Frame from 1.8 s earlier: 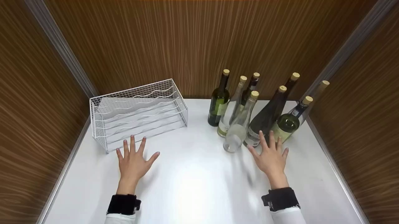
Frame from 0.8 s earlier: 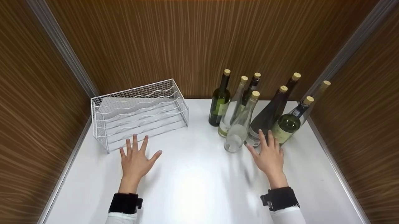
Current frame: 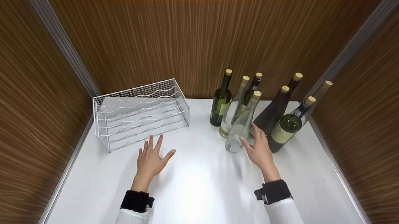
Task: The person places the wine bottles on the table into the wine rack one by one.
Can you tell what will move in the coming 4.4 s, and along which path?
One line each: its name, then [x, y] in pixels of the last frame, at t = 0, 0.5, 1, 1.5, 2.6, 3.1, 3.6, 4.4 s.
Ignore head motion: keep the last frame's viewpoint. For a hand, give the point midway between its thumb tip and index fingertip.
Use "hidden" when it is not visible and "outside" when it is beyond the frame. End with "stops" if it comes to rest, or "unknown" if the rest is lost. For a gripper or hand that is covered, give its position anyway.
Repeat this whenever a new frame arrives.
clear glass wine bottle: [242, 126] [242, 126] [241, 126] [237, 128] [207, 147] [205, 154] [207, 161] [195, 156]
left hand: [172, 141] [182, 141] [196, 141] [202, 139] [192, 135] [197, 152] [204, 171] [191, 169]
right hand: [250, 129] [248, 124] [246, 124] [241, 127] [212, 145] [208, 153] [211, 159] [212, 150]

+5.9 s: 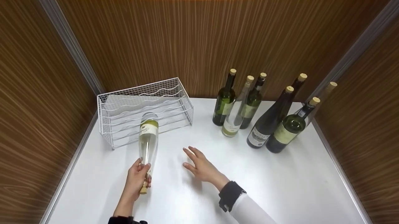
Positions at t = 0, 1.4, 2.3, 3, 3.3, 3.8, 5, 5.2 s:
clear glass wine bottle: [148, 144] [121, 134] stops
left hand: [151, 159] [125, 147] [125, 146] [123, 149] [123, 148] [124, 147] [159, 142] [167, 143]
right hand: [187, 154] [166, 157] unknown

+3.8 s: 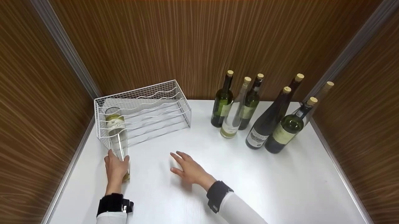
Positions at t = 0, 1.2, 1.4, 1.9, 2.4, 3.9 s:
left hand: [122, 151] [158, 145] [166, 146] [182, 147] [197, 144] [208, 137]
right hand: [174, 159] [206, 151] [212, 148] [230, 139] [242, 123] [238, 109]

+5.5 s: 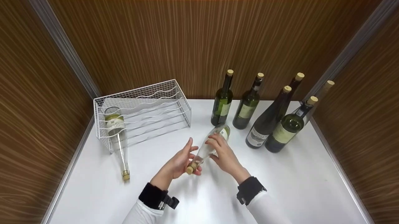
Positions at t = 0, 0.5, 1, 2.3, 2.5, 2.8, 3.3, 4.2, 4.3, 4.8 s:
clear glass wine bottle: [209, 146] [209, 150] [210, 152] [198, 152] [194, 153] [187, 152] [172, 149] [149, 143] [146, 142] [139, 139]
left hand: [199, 141] [201, 151] [206, 164] [194, 170] [191, 171] [185, 170] [174, 166] [153, 160] [151, 159] [146, 154]
right hand: [211, 147] [211, 152] [216, 147] [213, 149] [210, 149] [205, 150] [199, 151] [191, 153] [190, 154] [186, 155]

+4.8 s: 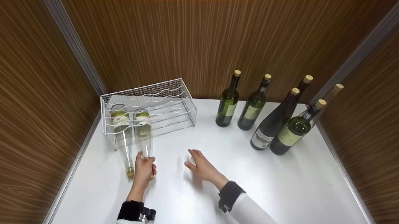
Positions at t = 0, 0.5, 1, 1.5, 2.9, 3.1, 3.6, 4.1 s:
clear glass wine bottle: [144, 136] [142, 132] [143, 129] stops
left hand: [151, 152] [150, 148] [151, 144] [153, 145] [152, 145] [154, 146] [149, 143] [149, 144]
right hand: [190, 154] [180, 155] [176, 155] unknown

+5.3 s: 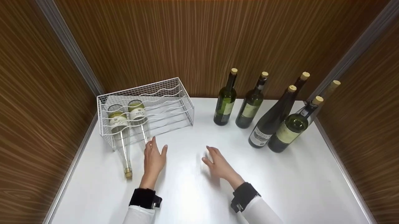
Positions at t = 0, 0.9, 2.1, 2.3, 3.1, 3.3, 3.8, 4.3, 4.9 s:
dark tapered wine bottle with white label: [270, 121] [270, 121] [270, 121] [270, 121] [267, 121] [263, 123] [251, 127] [239, 134] [226, 144]
left hand: [164, 139] [191, 141] [215, 140] [218, 140] [222, 138] [222, 136] [221, 132] [215, 126] [208, 133]
right hand: [208, 150] [238, 143] [277, 124] [278, 119] [273, 116] [269, 118] [255, 124] [239, 132] [226, 145]

